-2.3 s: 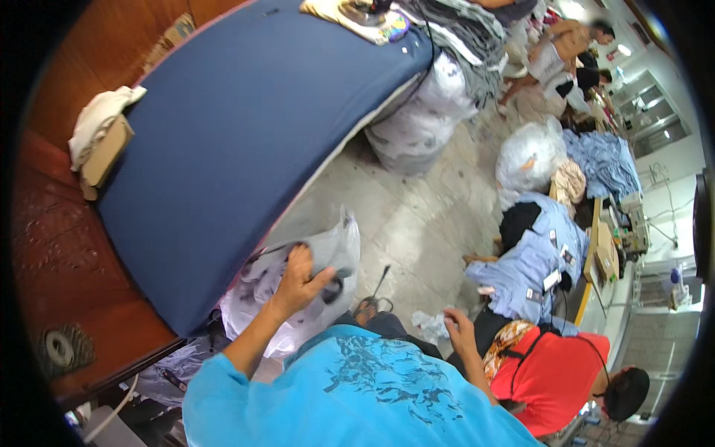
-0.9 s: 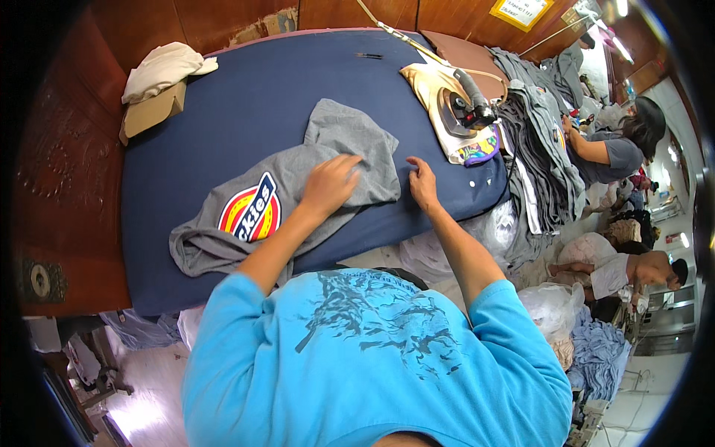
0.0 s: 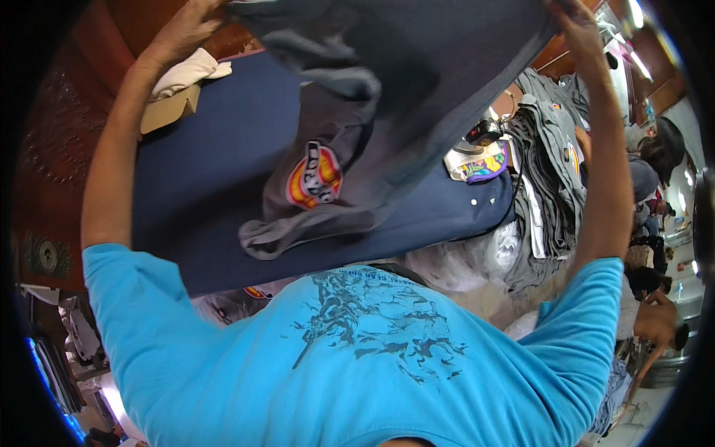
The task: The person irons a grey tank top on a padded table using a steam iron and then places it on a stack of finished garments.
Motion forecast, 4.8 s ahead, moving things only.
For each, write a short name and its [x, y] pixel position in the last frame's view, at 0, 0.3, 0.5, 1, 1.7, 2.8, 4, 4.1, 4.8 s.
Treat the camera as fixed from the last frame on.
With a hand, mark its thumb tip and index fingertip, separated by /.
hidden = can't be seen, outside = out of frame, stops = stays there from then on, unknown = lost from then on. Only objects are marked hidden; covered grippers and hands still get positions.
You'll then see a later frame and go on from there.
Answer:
grey Dickies tank top: [374, 117] [363, 91] [365, 96] [383, 118] [400, 249] [326, 201] [317, 203] [314, 192] [310, 193]
left hand: [227, 17]/[247, 1] [157, 21]/[153, 28] [166, 64]/[173, 45] [126, 145]/[134, 123] [198, 296]/[192, 289] [210, 122]/[209, 116] [211, 261]/[207, 267] [207, 264]/[199, 264] [214, 259]/[197, 248]
right hand: outside outside outside [645, 52]/[637, 39] [577, 218]/[572, 211] [407, 77]/[403, 73] [433, 218]/[439, 215] [430, 225]/[433, 218] [413, 207]/[418, 188]

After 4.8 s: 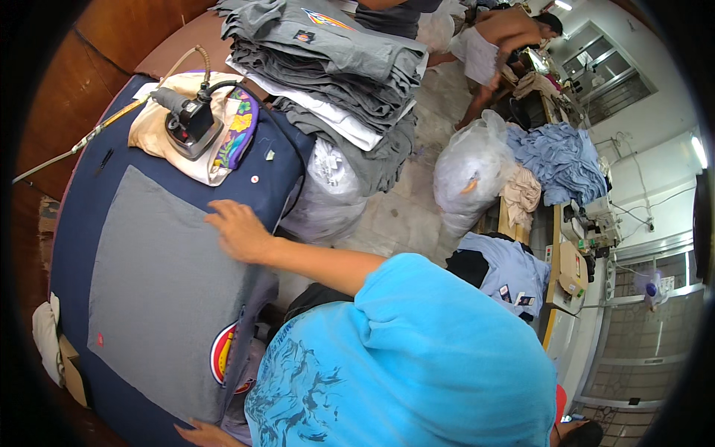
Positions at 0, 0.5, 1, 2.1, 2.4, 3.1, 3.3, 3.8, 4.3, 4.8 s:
grey Dickies tank top: [173, 296] [182, 286] [203, 290] [205, 282] stops
steam iron with grey handle: [191, 124] [191, 124] [191, 124] [125, 248] [97, 307] [89, 318] [99, 310] [97, 272] [108, 239] [131, 168]
left hand: [184, 414]/[172, 419] [122, 365]/[115, 366] [96, 336]/[95, 342] [98, 324]/[99, 328] [97, 327]/[97, 329] unknown
right hand: [224, 239]/[211, 221] [171, 218]/[167, 197] [144, 191]/[138, 169] [119, 237]/[105, 227] [86, 322]/[84, 299] [78, 331]/[77, 312] [86, 321]/[86, 299] [86, 281]/[88, 257] [92, 246]/[98, 222] [116, 170]/[120, 150]

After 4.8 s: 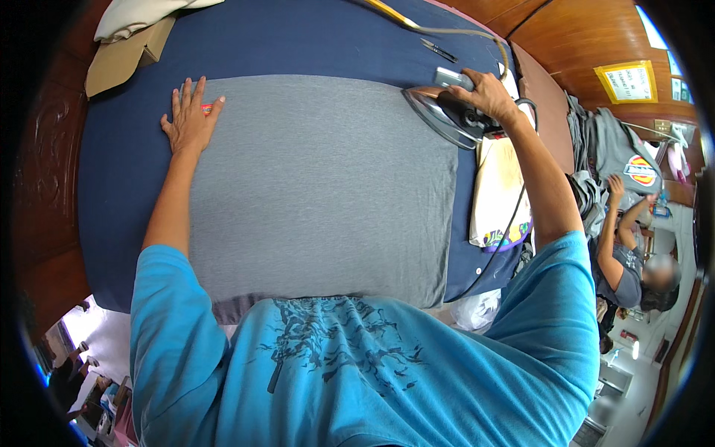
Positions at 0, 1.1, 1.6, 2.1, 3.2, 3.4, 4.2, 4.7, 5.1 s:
grey Dickies tank top: [322, 201] [322, 201] [310, 210] [320, 176] [238, 312] [238, 312] [303, 240] [313, 206] [313, 206]
steam iron with grey handle: [454, 112] [212, 99] [201, 201] [201, 274] [258, 253] [245, 212] [231, 222] [250, 101] [360, 125]
left hand: [220, 101]/[202, 80] [175, 260]/[167, 253] [194, 309]/[203, 313] [192, 311]/[197, 311] [206, 284]/[183, 268] [203, 295]/[180, 279] [207, 311]/[208, 316] [189, 236]/[177, 218] [230, 104]/[214, 84]
right hand: [447, 88]/[459, 75] [170, 90]/[193, 64] [184, 239]/[178, 198] [195, 317]/[182, 290] [231, 261]/[233, 230] [214, 211]/[212, 181] [218, 216]/[213, 191] [227, 86]/[225, 63] [353, 100]/[353, 76]

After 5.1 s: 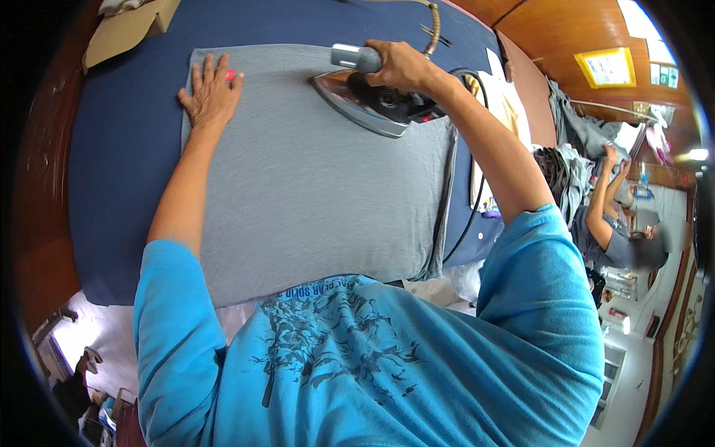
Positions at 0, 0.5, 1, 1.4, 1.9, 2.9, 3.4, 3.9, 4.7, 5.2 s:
steam iron with grey handle: [372, 96] [455, 105] [449, 120] [447, 192] [404, 254] [457, 162] [422, 66] [463, 74] [442, 62] [448, 78]
left hand: [241, 75]/[224, 56] [426, 273]/[442, 251] [431, 274]/[448, 261] [381, 276]/[400, 262] [201, 289]/[178, 295] [229, 99]/[222, 75] [226, 80]/[220, 56] [221, 79]/[216, 54] [283, 70]/[292, 51] [285, 70]/[293, 50]
right hand: [368, 71]/[366, 51] [435, 76]/[434, 54] [410, 66]/[408, 55] [427, 147]/[426, 120] [392, 234]/[384, 200] [440, 131]/[455, 117] [369, 65]/[381, 45] [427, 54]/[436, 45] [384, 57]/[397, 45] [416, 73]/[426, 65]

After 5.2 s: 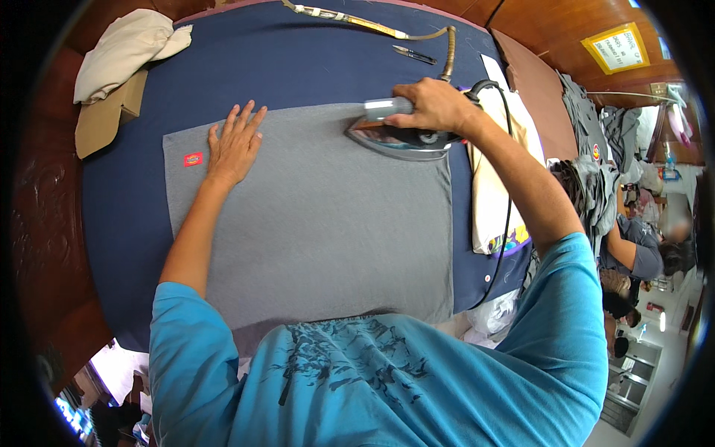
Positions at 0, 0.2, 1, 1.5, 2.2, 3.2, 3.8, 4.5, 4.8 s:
grey Dickies tank top: [324, 223] [324, 223] [324, 223] [324, 223] [324, 223] [289, 238] [267, 250] [259, 322] [101, 378]
steam iron with grey handle: [404, 132] [351, 131] [341, 271] [435, 247] [446, 267] [507, 191] [519, 189] stops
left hand: [255, 136]/[260, 111] [237, 142]/[242, 114] [184, 150]/[187, 126] [379, 151]/[393, 130] [429, 135]/[435, 113] [402, 201]/[416, 154] unknown
right hand: [384, 118]/[401, 99] [318, 120]/[338, 95] [314, 294]/[310, 266] [441, 223]/[457, 218] [451, 248]/[465, 237] [508, 151]/[524, 127] [349, 291]/[336, 269] unknown

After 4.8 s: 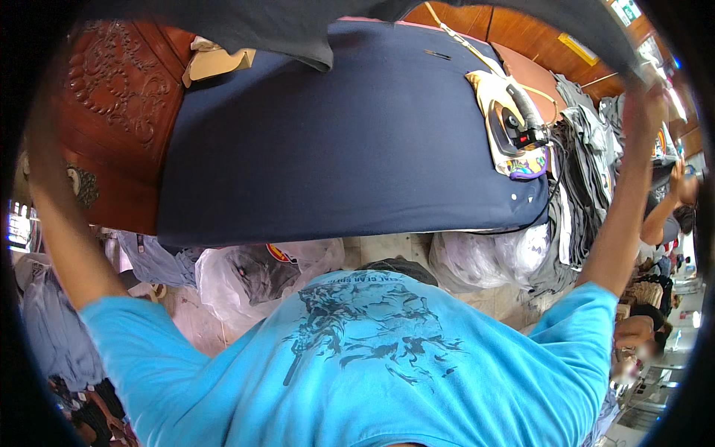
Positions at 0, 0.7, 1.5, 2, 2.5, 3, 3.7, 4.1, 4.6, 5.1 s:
grey Dickies tank top: [302, 22] [361, 147] [376, 188] [367, 164] [367, 162] [367, 158] [369, 164] [369, 168] [368, 158] [368, 158]
right hand: [616, 77]/[623, 67] [466, 159]/[476, 159] [493, 235]/[493, 242] [429, 113]/[431, 105] [402, 69]/[405, 67] [400, 63]/[414, 69] [410, 79]/[411, 67] [402, 92]/[407, 76] [441, 174]/[442, 150] [502, 123]/[512, 103]

